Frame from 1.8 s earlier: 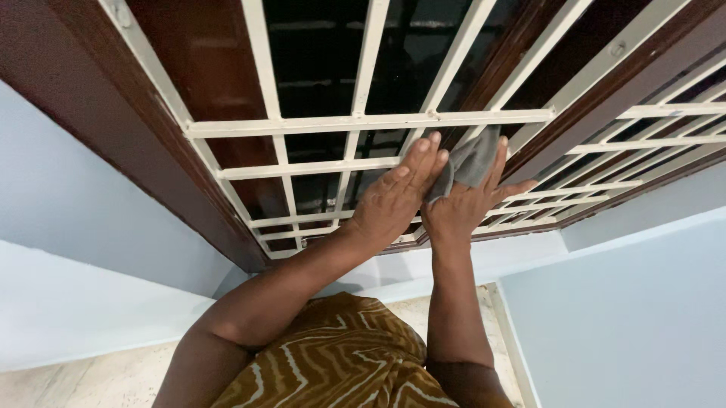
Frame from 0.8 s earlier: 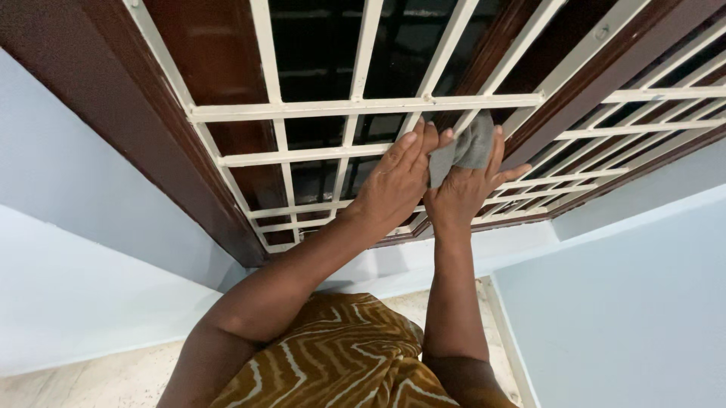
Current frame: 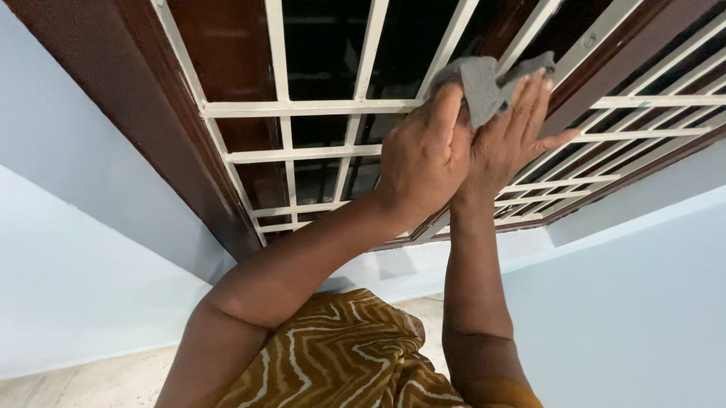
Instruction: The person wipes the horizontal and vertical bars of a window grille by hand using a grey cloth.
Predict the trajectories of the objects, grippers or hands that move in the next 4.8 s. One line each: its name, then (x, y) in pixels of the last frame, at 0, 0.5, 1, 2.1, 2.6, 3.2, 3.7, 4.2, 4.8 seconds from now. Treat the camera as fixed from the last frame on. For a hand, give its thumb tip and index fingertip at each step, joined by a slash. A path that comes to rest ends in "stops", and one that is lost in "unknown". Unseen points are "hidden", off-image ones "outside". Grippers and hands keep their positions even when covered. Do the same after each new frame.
grey cloth: (488, 86) (484, 88) (463, 95) (462, 97) (470, 94) (470, 113) (463, 105) (481, 103) (465, 93)
left hand: (467, 116)/(462, 102) (449, 117)/(450, 95) (444, 128)/(446, 105) (450, 113)/(439, 112) (448, 104)/(445, 91) (443, 106)/(436, 118) (447, 114)/(430, 124) (451, 104)/(442, 107) (453, 118)/(448, 91)
right hand: (478, 104)/(519, 82) (471, 105)/(491, 131) (461, 119)/(478, 114) (477, 115)/(478, 116) (476, 115)/(477, 127) (470, 112)/(476, 116) (460, 108)/(465, 112) (478, 106)/(481, 110) (459, 112)/(462, 89)

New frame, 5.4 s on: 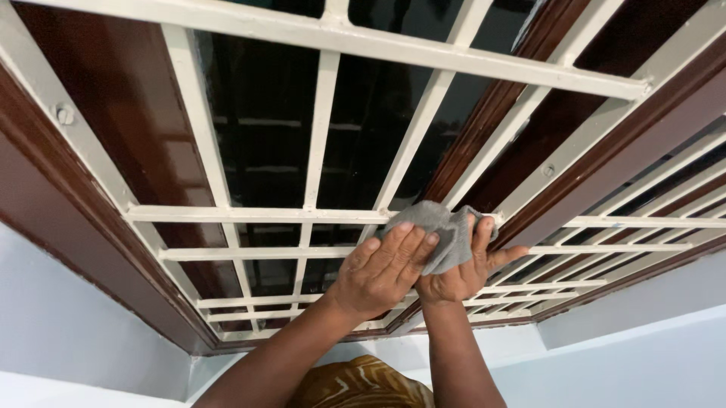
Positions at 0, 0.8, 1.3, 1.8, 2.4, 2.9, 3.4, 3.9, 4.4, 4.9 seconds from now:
grey cloth: (440, 233) (389, 206) (406, 233) (403, 209) (372, 209) (368, 205) (371, 220) (354, 213) (362, 237) (363, 240)
left hand: (419, 258)/(430, 233) (378, 224)/(379, 219) (393, 234)/(392, 230) (373, 222)/(374, 221) (356, 226)/(353, 202) (353, 223)/(355, 221) (364, 230)/(361, 215) (333, 227)/(324, 192) (338, 236)/(334, 209) (338, 257)/(332, 232)
right hand: (440, 229)/(452, 220) (415, 213)/(404, 210) (402, 232)/(406, 233) (396, 221)/(396, 214) (381, 235)/(378, 216) (388, 216)/(383, 202) (368, 225)/(377, 216) (357, 225)/(366, 210) (374, 243)/(376, 236) (356, 270)/(365, 248)

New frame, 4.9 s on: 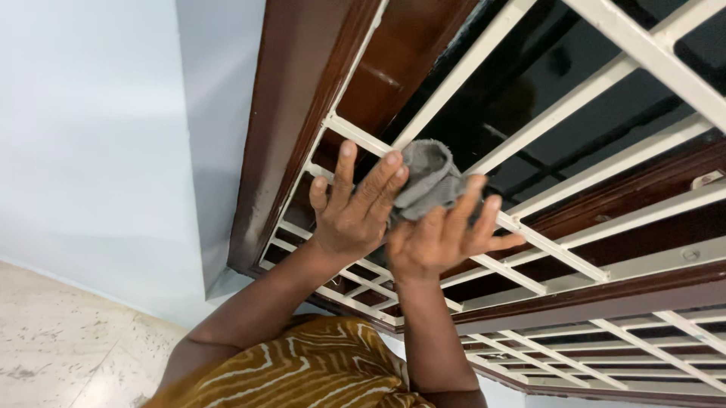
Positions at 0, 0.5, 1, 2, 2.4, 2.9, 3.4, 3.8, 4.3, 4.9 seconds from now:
grey cloth: (427, 179) (383, 155) (373, 163) (349, 178) (349, 181) (357, 197) (385, 214) (408, 229) (429, 247) (467, 272)
left hand: (394, 188)/(404, 160) (337, 130)/(354, 106) (310, 150)/(337, 121) (319, 180)/(327, 148) (325, 178)/(334, 157) (352, 202)/(351, 184) (384, 218)/(382, 202) (398, 233)/(405, 210) (418, 247)/(425, 226) (462, 265)/(469, 245)
right hand: (413, 199)/(424, 188) (376, 168)/(404, 152) (401, 172)/(396, 155) (357, 203)/(360, 190) (368, 198)/(362, 198) (369, 207)/(370, 208) (392, 221)/(398, 218) (407, 234)/(419, 238) (424, 248)/(434, 244) (455, 265)/(467, 268)

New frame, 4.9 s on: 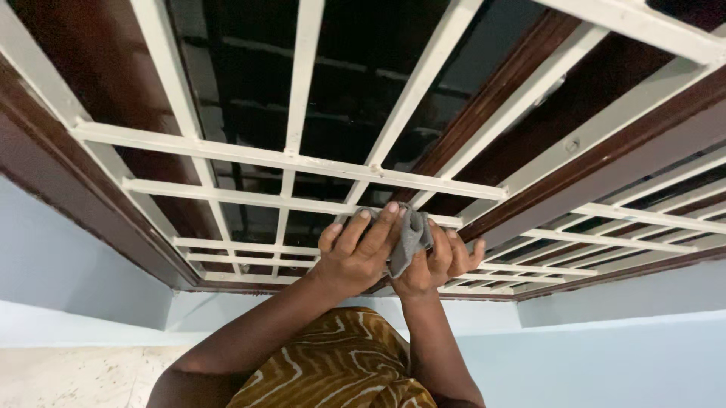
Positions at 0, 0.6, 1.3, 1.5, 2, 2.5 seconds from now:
grey cloth: (408, 236) (431, 241) (436, 210) (419, 197) (481, 209) (451, 208)
left hand: (399, 231)/(401, 209) (430, 241)/(431, 217) (406, 198)/(403, 191) (413, 208)/(400, 174) (461, 215)/(477, 175) (434, 212)/(435, 186)
right hand: (397, 231)/(411, 231) (413, 230)/(432, 223) (442, 211)/(455, 211) (395, 210)/(436, 186) (461, 197)/(475, 217) (416, 215)/(445, 202)

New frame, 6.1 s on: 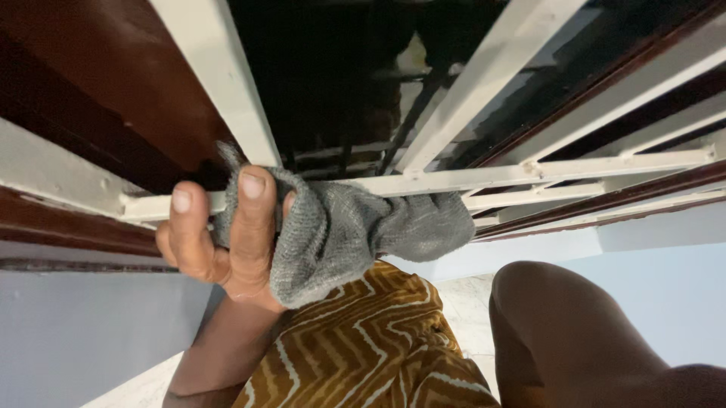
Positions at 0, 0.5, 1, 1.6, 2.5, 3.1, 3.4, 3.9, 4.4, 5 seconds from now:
grey cloth: (346, 229) (330, 251) (332, 245) (336, 204) (516, 207) (499, 191) (491, 191) (461, 200) (429, 214) (422, 216)
left hand: (315, 202)/(290, 184) (288, 223)/(272, 202) (277, 208)/(244, 193) (334, 209)/(294, 177) (512, 213)/(541, 179) (463, 202)/(459, 180) (469, 208)/(464, 185) (428, 204)/(439, 206) (401, 235)/(400, 235) (394, 238)/(395, 236)

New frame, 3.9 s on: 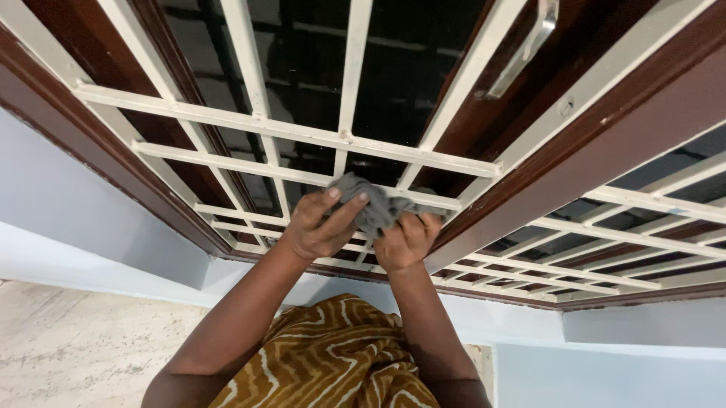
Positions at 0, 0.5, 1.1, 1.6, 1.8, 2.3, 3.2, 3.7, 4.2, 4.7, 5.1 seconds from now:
grey cloth: (377, 204) (358, 216) (353, 218) (351, 218) (346, 219) (339, 222) (347, 222) (342, 225) (349, 207) (344, 221) (339, 229)
left hand: (352, 201)/(358, 203) (334, 230)/(332, 228) (330, 233)/(329, 229) (329, 225)/(325, 224) (325, 232)/(321, 228) (316, 234)/(316, 233) (322, 224)/(324, 223) (317, 231)/(321, 229) (310, 200)/(314, 197) (306, 212)/(305, 209) (305, 222)/(306, 222)
right hand: (380, 213)/(385, 219) (372, 234)/(366, 230) (367, 235)/(359, 229) (370, 232)/(363, 228) (366, 236)/(358, 232) (360, 236)/(353, 236) (374, 235)/(369, 237) (369, 240)/(361, 235) (394, 221)/(384, 213) (385, 234)/(378, 227) (378, 236)/(370, 232)

